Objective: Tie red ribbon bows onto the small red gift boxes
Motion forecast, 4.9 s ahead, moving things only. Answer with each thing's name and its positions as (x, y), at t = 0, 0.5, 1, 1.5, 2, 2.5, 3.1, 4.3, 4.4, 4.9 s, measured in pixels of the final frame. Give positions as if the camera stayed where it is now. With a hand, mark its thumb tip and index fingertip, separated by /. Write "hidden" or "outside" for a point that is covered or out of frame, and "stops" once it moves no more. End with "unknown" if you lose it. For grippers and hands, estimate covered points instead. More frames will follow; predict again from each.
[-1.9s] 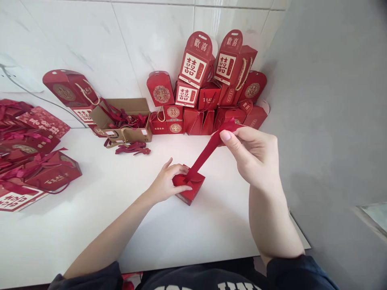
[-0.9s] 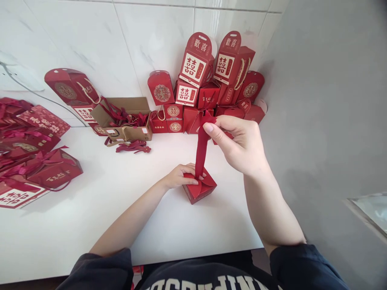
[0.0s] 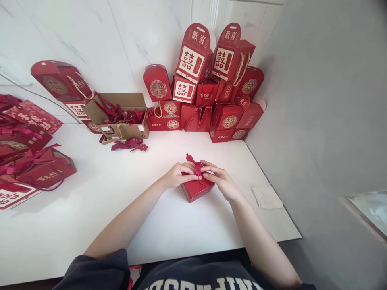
red satin ribbon: (197, 168) (201, 167) (216, 170) (197, 176) (185, 186) (185, 184) (201, 182) stops
left hand: (199, 179)/(200, 179) (199, 180)/(201, 180) (199, 176)/(201, 179) (201, 180)/(200, 179) (200, 180)/(199, 182) (198, 180)/(201, 179) (196, 181)/(199, 183) (192, 175)/(195, 175) stops
right hand: (204, 174)/(198, 169) (206, 163)/(204, 165) (217, 176)/(219, 177) (170, 198)/(171, 205) (201, 164)/(200, 172) (207, 187)/(204, 188) (206, 169)/(201, 169) (204, 172)/(199, 171) (207, 169)/(202, 168) (204, 173)/(197, 171)

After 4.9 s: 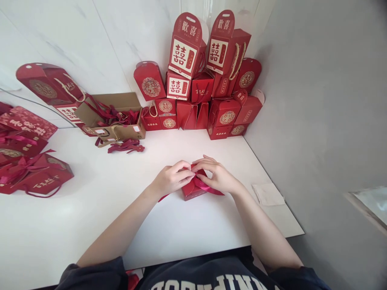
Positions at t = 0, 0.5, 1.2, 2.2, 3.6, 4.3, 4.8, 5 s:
red satin ribbon: (200, 182) (199, 183) (198, 183) (195, 185) (203, 174) (195, 176) (193, 178) (192, 179)
left hand: (190, 175)/(193, 175) (190, 176)/(193, 175) (191, 174)/(193, 175) (191, 175)/(193, 175) (192, 176)/(196, 177) (189, 175)/(190, 169) (183, 173)/(175, 180) (184, 180)/(177, 184)
right hand: (202, 173)/(194, 172) (206, 168)/(199, 165) (202, 170)/(195, 168) (203, 170)/(197, 167) (215, 162)/(207, 164) (210, 169)/(206, 160) (208, 168)/(213, 178) (206, 173)/(215, 182)

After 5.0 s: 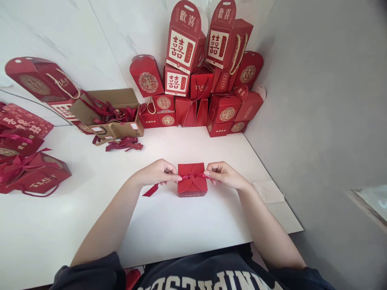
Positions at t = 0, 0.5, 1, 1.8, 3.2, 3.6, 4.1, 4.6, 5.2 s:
left hand: (182, 179)/(175, 183) (171, 188)/(169, 190) (185, 178)/(186, 179) (191, 183)/(194, 178) (191, 171)/(186, 176) (191, 174)/(185, 177) (181, 175)/(173, 181) (177, 183)/(174, 186) (175, 186)/(176, 188)
right hand: (205, 172)/(214, 180) (207, 175)/(214, 180) (206, 174)/(211, 180) (197, 178)/(189, 177) (199, 170)/(198, 173) (194, 172)/(192, 172) (207, 170)/(209, 179) (207, 175)/(213, 183) (204, 177)/(211, 184)

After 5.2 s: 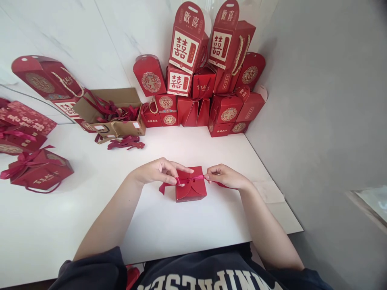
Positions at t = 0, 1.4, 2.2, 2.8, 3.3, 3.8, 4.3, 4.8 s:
left hand: (177, 184)/(177, 186) (188, 184)/(192, 182) (190, 176)/(184, 177) (190, 170)/(184, 177) (175, 171)/(171, 174) (166, 190)/(167, 191) (183, 178)/(183, 181) (189, 181)/(194, 177)
right hand: (205, 176)/(212, 183) (199, 182)/(182, 174) (193, 174)/(193, 177) (189, 180)/(191, 177) (205, 167)/(205, 180) (201, 178)/(206, 186) (205, 183)/(204, 187) (199, 182)/(193, 180)

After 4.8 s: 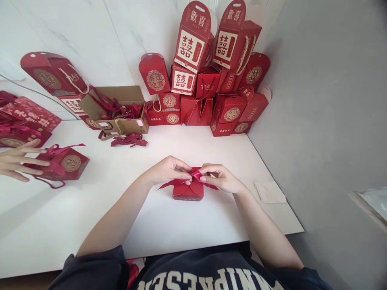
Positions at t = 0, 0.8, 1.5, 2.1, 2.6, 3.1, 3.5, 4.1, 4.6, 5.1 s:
left hand: (192, 178)/(197, 175) (194, 177)/(190, 175) (193, 172)/(188, 176) (192, 174)/(189, 176) (193, 173)/(189, 176) (186, 174)/(191, 172) (184, 177)/(186, 179) (183, 177)/(185, 179) (185, 175)/(181, 176) (181, 177)/(177, 179)
right hand: (201, 179)/(195, 177) (195, 172)/(195, 175) (192, 183)/(192, 175) (193, 176)/(194, 173) (197, 178)/(193, 181) (194, 177)/(191, 179) (195, 173)/(192, 175) (194, 176)/(188, 176) (194, 174)/(191, 175) (199, 172)/(198, 174)

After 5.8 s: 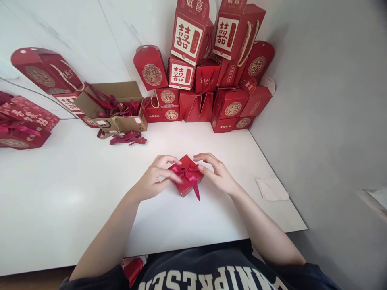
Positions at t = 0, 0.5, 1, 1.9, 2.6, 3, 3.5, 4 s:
left hand: (169, 176)/(181, 182) (162, 170)/(177, 174) (170, 170)/(180, 165) (178, 161)/(185, 169) (178, 165)/(172, 178) (174, 165)/(168, 177) (173, 163)/(172, 177) (177, 164)/(177, 175)
right hand: (200, 167)/(194, 163) (196, 172)/(196, 174) (196, 171)/(197, 175) (196, 168)/(196, 178) (197, 168)/(200, 178) (200, 166)/(203, 177) (209, 159)/(208, 170) (195, 175)/(195, 173)

